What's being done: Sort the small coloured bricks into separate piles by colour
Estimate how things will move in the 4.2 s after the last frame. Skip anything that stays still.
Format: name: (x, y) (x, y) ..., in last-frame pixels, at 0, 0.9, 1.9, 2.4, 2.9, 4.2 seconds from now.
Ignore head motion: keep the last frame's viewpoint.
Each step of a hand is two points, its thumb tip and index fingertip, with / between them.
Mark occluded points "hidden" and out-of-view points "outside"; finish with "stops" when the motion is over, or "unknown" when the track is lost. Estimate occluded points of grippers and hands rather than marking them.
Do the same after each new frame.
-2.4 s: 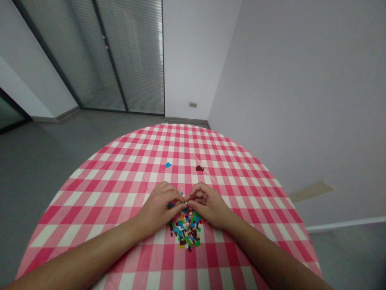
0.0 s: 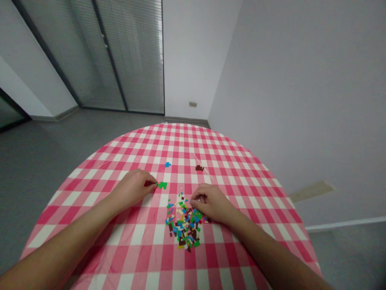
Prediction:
small green brick: hidden hidden (184, 206) (185, 204) (183, 202) (158, 184)
left hand: (155, 184)/(158, 187) (157, 178)/(162, 179) (182, 206)/(185, 211) (184, 204)/(184, 206) (181, 206)/(184, 205) (154, 182)/(160, 184)
right hand: (192, 201)/(192, 202) (193, 199)/(191, 201) (186, 206)/(182, 207) (186, 204)/(182, 205) (187, 204)/(179, 205) (191, 199)/(188, 200)

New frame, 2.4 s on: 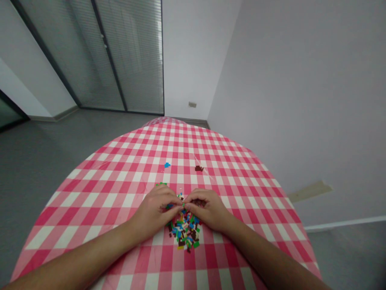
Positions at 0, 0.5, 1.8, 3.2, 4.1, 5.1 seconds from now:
small green brick: (184, 205) (182, 202) (158, 184) hidden hidden hidden
small blue brick: hidden hidden hidden hidden (185, 202) (156, 173)
left hand: (183, 204)/(184, 207) (180, 206)/(184, 206) (154, 183)/(160, 185) (165, 186)/(168, 187) (181, 202)/(185, 204) (155, 173)/(156, 174)
right hand: (185, 205)/(182, 206) (187, 205)/(178, 205) (191, 200)/(187, 201) (193, 198)/(191, 200) (187, 204)/(190, 204) (193, 197)/(197, 199)

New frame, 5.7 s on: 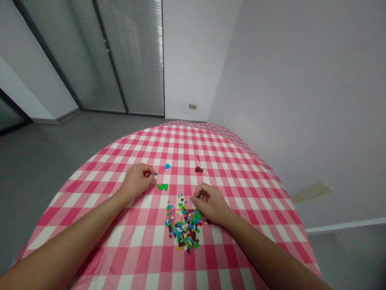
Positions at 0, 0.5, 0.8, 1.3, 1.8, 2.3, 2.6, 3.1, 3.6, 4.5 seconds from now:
small blue brick: (156, 175) (161, 172) (164, 169) (166, 168) (166, 168) (166, 168) (166, 168) (166, 168) (166, 168) hidden
small blue brick: hidden hidden hidden hidden hidden (189, 203) (187, 201) (184, 205) (177, 194) (159, 172)
left hand: (151, 176)/(154, 176) (155, 178)/(163, 175) (158, 178)/(166, 172) (160, 176)/(168, 164) (160, 179)/(167, 176) (172, 194)/(178, 193) (178, 201)/(183, 202) (183, 205)/(185, 207) (175, 192)/(177, 194) (155, 172)/(157, 173)
right hand: (192, 198)/(196, 200) (192, 199)/(196, 200) (192, 199)/(193, 201) (186, 202)/(185, 203) (188, 203)/(186, 204) (192, 206)/(189, 206) (189, 204)/(192, 201) (185, 206)/(193, 204) (187, 201)/(192, 201) (189, 198)/(193, 200)

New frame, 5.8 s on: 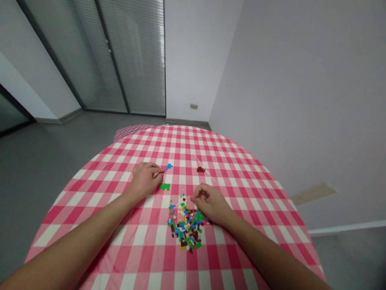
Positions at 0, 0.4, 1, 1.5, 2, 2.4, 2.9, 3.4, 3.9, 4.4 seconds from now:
small blue brick: hidden hidden hidden (188, 201) (191, 194) (187, 196) (186, 196) (160, 169) stops
left hand: (161, 173)/(165, 173) (160, 174)/(166, 170) (164, 176)/(169, 176) (173, 188)/(179, 189) (183, 199)/(187, 199) (186, 197)/(186, 198) (183, 195)/(185, 197) (158, 168)/(159, 170) (157, 171)/(160, 171) (157, 172)/(162, 171)
right hand: (193, 198)/(196, 200) (193, 198)/(193, 198) (189, 202)/(183, 199) (191, 202)/(189, 204) (192, 192)/(193, 198) (188, 194)/(190, 203) (189, 196)/(184, 196) (193, 194)/(187, 189) stops

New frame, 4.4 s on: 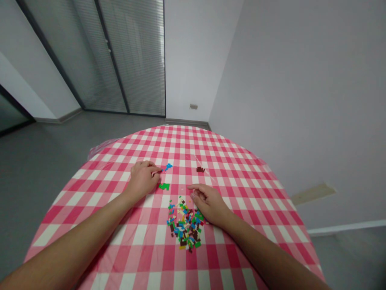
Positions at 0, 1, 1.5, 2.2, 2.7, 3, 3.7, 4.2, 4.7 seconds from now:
small blue brick: hidden hidden hidden (186, 210) (187, 212) (192, 219) (186, 206) (182, 194) (161, 172)
left hand: (157, 172)/(161, 171) (157, 174)/(165, 169) (158, 172)/(164, 172) (173, 206)/(179, 210) (175, 205)/(181, 209) (179, 205)/(182, 207) (186, 206)/(187, 205) (181, 195)/(183, 195) (162, 172)/(164, 172)
right hand: (193, 194)/(187, 190) (191, 197)/(186, 198) (187, 215)/(182, 210) (195, 212)/(184, 211) (193, 216)/(184, 213) (196, 220)/(192, 221) (186, 205)/(192, 204) (187, 202)/(194, 201) (191, 199)/(195, 199)

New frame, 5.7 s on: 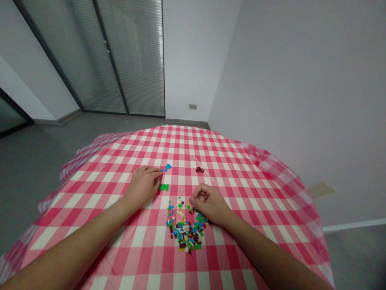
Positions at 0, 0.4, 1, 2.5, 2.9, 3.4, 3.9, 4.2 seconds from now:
small dark brown brick: hidden hidden hidden (189, 201) (187, 204) (187, 206) (205, 186) (208, 181)
left hand: (159, 177)/(164, 176) (159, 179)/(167, 173) (157, 178)/(168, 173) (186, 207)/(188, 206) (185, 206)/(186, 207) (184, 205)/(185, 206) stops
right hand: (190, 200)/(195, 200) (190, 200)/(194, 200) (193, 199)/(192, 198) (190, 204)/(194, 196) (188, 209)/(191, 196) (188, 212)/(190, 201) (207, 186)/(206, 186) (212, 181)/(209, 182)

